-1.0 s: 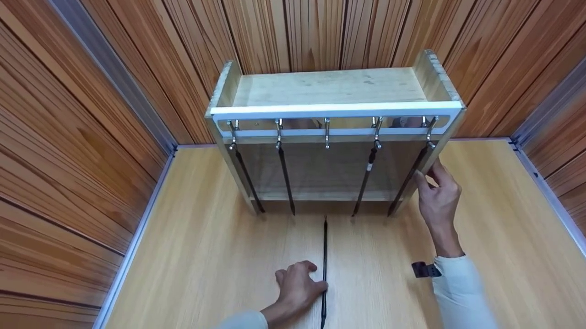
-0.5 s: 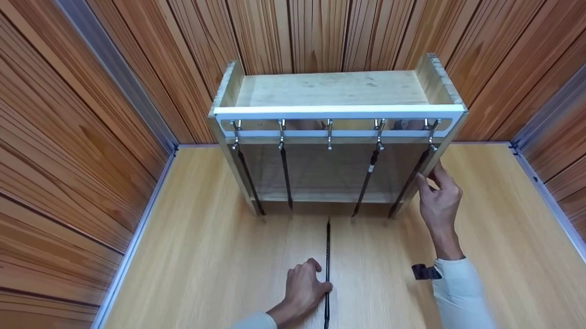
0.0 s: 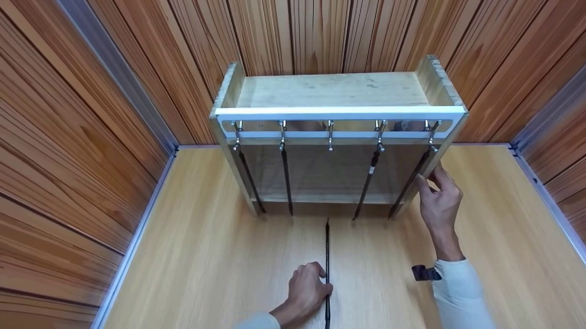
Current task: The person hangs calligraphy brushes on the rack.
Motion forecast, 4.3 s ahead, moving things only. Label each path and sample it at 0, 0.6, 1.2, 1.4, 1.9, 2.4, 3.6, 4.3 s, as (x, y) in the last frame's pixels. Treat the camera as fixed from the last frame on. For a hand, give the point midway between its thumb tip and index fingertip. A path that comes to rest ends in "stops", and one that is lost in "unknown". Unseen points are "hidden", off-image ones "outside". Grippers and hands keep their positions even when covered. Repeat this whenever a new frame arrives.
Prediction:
black calligraphy brush: (328, 275) (327, 274) (327, 270) (326, 266) (323, 254) (325, 242) (326, 222) (318, 212)
left hand: (332, 283) (333, 287) (331, 279) (333, 275) (328, 267) (330, 257) (329, 243) (326, 231)

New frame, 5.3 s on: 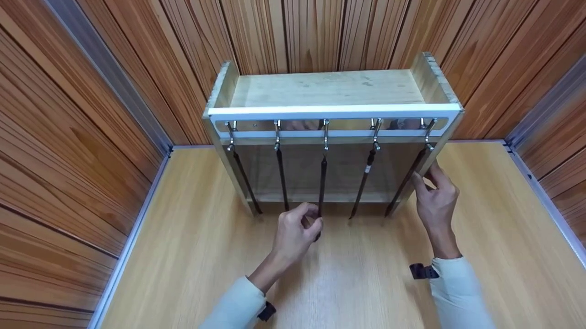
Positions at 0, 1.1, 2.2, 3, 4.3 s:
black calligraphy brush: (321, 198) (322, 199) (321, 202) (321, 200) (325, 181)

